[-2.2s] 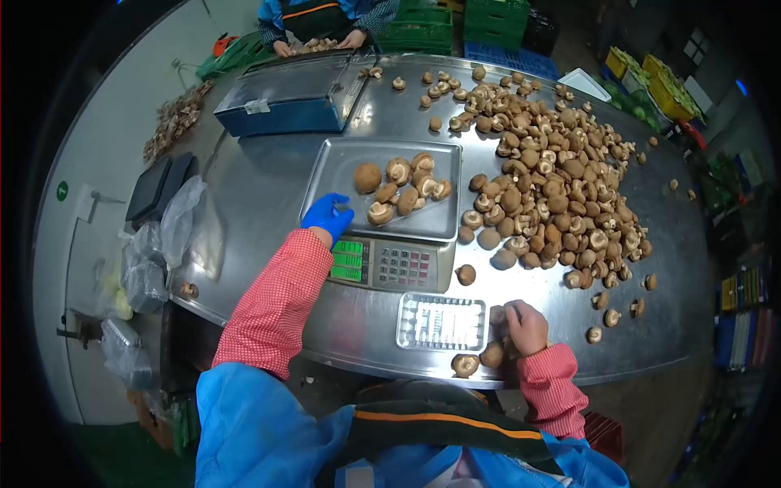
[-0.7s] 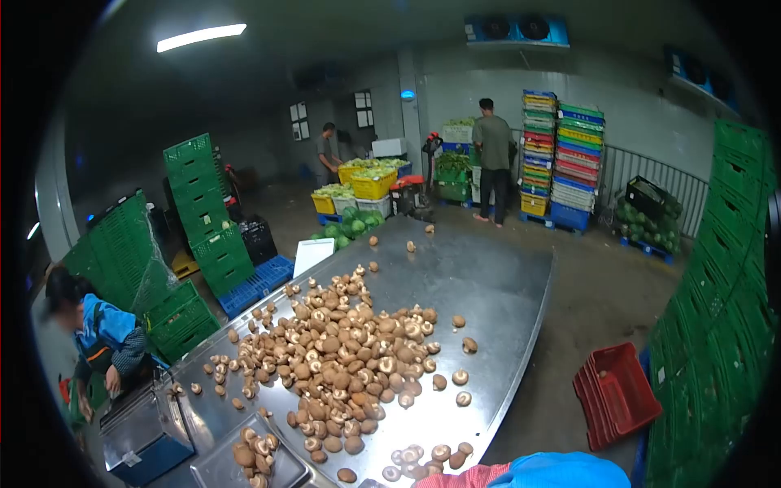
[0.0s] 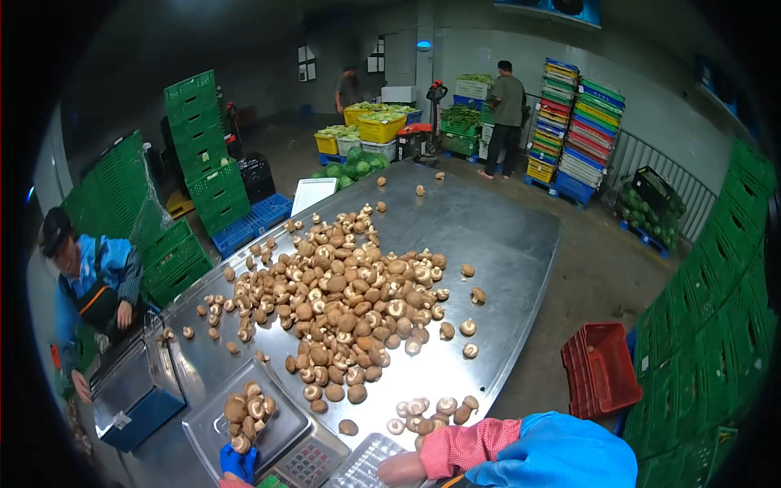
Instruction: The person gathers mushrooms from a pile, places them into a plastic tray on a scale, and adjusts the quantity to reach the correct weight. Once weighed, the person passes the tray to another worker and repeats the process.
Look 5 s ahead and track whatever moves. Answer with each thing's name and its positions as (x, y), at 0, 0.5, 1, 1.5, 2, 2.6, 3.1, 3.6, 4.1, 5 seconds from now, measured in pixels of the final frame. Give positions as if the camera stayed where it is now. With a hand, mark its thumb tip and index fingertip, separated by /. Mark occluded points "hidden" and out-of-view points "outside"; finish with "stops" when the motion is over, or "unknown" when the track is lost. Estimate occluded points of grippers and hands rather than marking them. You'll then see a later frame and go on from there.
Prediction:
clear plastic mushroom tray: (248, 418) (173, 398) (142, 378) (140, 369) stops
clear plastic mushroom tray: (370, 465) (370, 465) (370, 465) (339, 444) (476, 359) (400, 347) (403, 367) (407, 377) (302, 387) (254, 412)
large brown mushroom: (236, 410) (140, 401) (126, 375) hidden hidden hidden hidden hidden hidden hidden
left hand: (242, 445)/(241, 440) (183, 420)/(184, 415) (146, 403)/(153, 402) (328, 432)/(338, 429) (344, 392)/(306, 364) (375, 380)/(328, 347) (413, 374)/(371, 343) (361, 368)/(340, 360) (280, 376)/(270, 365) (329, 425)/(302, 398)
right hand: (396, 483)/(392, 479) (386, 486)/(382, 484) (384, 485)/(379, 480) (363, 455)/(354, 440) (476, 336)/(477, 331) (406, 335)/(406, 328) (415, 348)/(411, 347) (425, 360)/(420, 360) (314, 386)/(314, 386) (320, 429)/(315, 410)

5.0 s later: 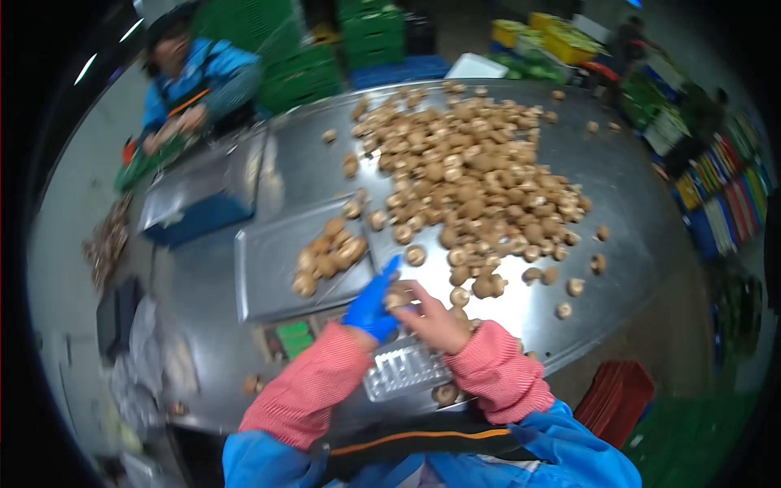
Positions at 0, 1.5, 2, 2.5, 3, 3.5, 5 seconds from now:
clear plastic mushroom tray: (330, 256) (320, 259) (326, 259) (309, 259) (288, 269) (218, 187) (202, 144)
left hand: (406, 310)/(394, 264) (297, 297)/(293, 301) (297, 297)/(292, 300) (296, 290)/(289, 290) (276, 281)/(273, 275) (212, 213)/(214, 207) (395, 356)/(399, 360)
right hand: (396, 310)/(400, 285) (331, 232)/(333, 225) (384, 251)/(382, 242) (337, 262)/(324, 238) (405, 398)/(402, 386) (411, 397)/(418, 395) (440, 399)/(442, 390)

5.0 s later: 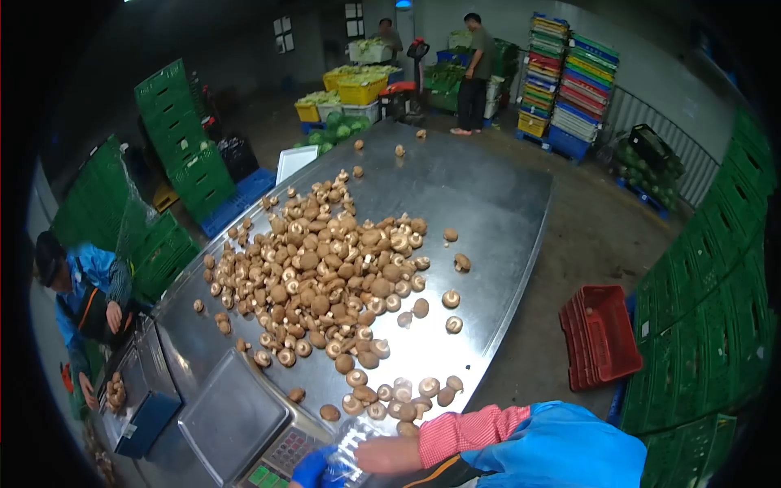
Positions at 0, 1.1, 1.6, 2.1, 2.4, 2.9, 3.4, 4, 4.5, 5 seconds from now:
clear plastic mushroom tray: (350, 449) (371, 330) (382, 351) (319, 379) (271, 396) (234, 416) (234, 415) (228, 417) (220, 419) (152, 393)
left hand: (329, 453)/(338, 454) (387, 351)/(348, 325) (376, 349)/(354, 335) (284, 359)/(300, 360) (245, 382)/(257, 376) (223, 408)/(218, 397) (234, 456)/(233, 457) (233, 432)/(234, 434) (220, 447)/(222, 441) (164, 419)/(162, 414)
right hand: (372, 467)/(368, 460) (381, 317)/(381, 315) (395, 327)/(387, 332) (337, 354)/(332, 354) (286, 374)/(286, 371) (252, 417)/(254, 410) (356, 483)/(351, 476) (369, 480)/(367, 477) (370, 480)/(369, 476) (366, 480)/(356, 479)

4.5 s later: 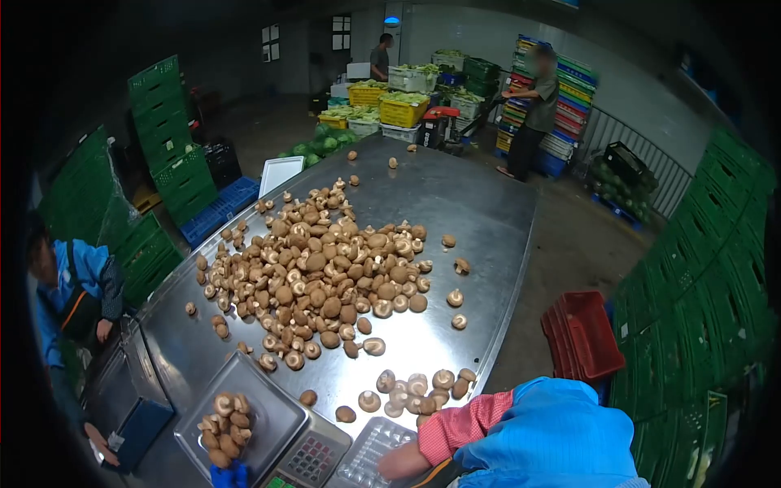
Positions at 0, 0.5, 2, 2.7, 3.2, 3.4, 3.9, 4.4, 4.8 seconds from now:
clear plastic mushroom tray: (226, 428) (142, 402) (97, 403) stops
clear plastic mushroom tray: (377, 455) (377, 455) (479, 322) (400, 301) (399, 316) (401, 324) (357, 354) (255, 417) (251, 422)
left hand: (227, 460)/(228, 453) (158, 431)/(155, 425) (339, 375)/(303, 354) (390, 343)/(356, 304) (415, 326)/(382, 306) (419, 339)/(393, 312) (350, 346)/(324, 330) (250, 407)/(239, 383) (224, 419)/(210, 405)
right hand: (396, 478)/(394, 475) (396, 477)/(384, 478) (485, 305)/(484, 300) (404, 292)/(403, 288) (411, 300)/(401, 306) (416, 309)/(404, 315) (377, 334)/(368, 337) (348, 378)/(346, 354) (368, 398)/(375, 393)

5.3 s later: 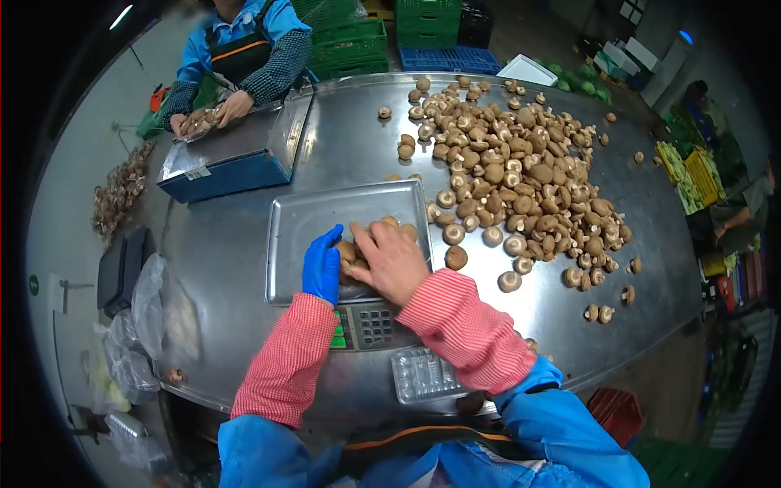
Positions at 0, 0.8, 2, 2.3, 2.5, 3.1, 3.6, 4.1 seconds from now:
clear plastic mushroom tray: (372, 251) (378, 251) (376, 256) (376, 258) (378, 257) (325, 221) (245, 143) (223, 129)
brown mushroom with pale underside: (444, 297) (367, 240) hidden hidden hidden hidden hidden hidden
left hand: (334, 246)/(335, 228) (370, 247)/(362, 213) (314, 252)/(308, 237) (342, 293)/(329, 290) (339, 284)/(328, 282) (299, 250)/(297, 238) (233, 172)/(241, 170) (340, 263)/(350, 272)
right hand: (361, 259)/(368, 224) (445, 274)/(450, 261) (438, 322)/(443, 309) (449, 403)/(452, 397) stops

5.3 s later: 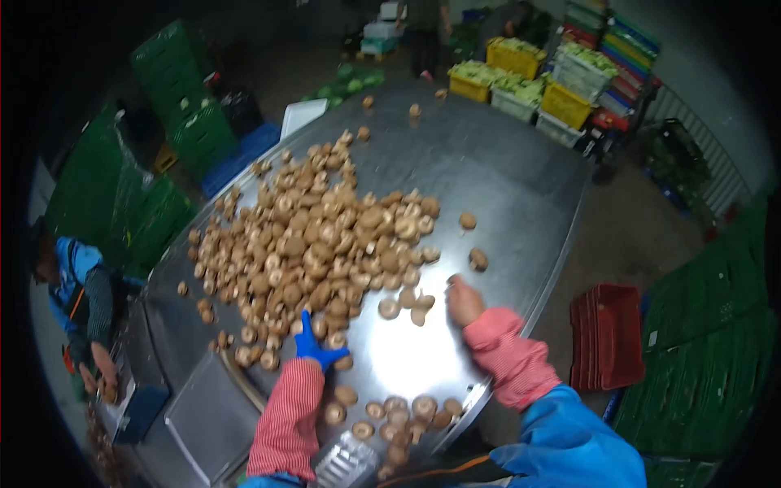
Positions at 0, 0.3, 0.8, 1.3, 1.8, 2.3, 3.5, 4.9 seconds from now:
clear plastic mushroom tray: (444, 307) (391, 294) (384, 333) (365, 371) (244, 401) (220, 416) (199, 431) (169, 421)
left hand: (348, 352)/(304, 311) (371, 338)/(329, 296) (392, 340)/(345, 311) (324, 360)/(315, 350) (229, 378)/(221, 363) (193, 397)/(187, 384) (206, 455)/(188, 444) (182, 436)/(178, 428)
right hand: (451, 291)/(450, 284) (402, 285)/(400, 281) (401, 317)/(396, 321) (396, 350)/(386, 349) (254, 402)/(259, 399) (312, 373)/(308, 351) (235, 434)/(229, 428) outside

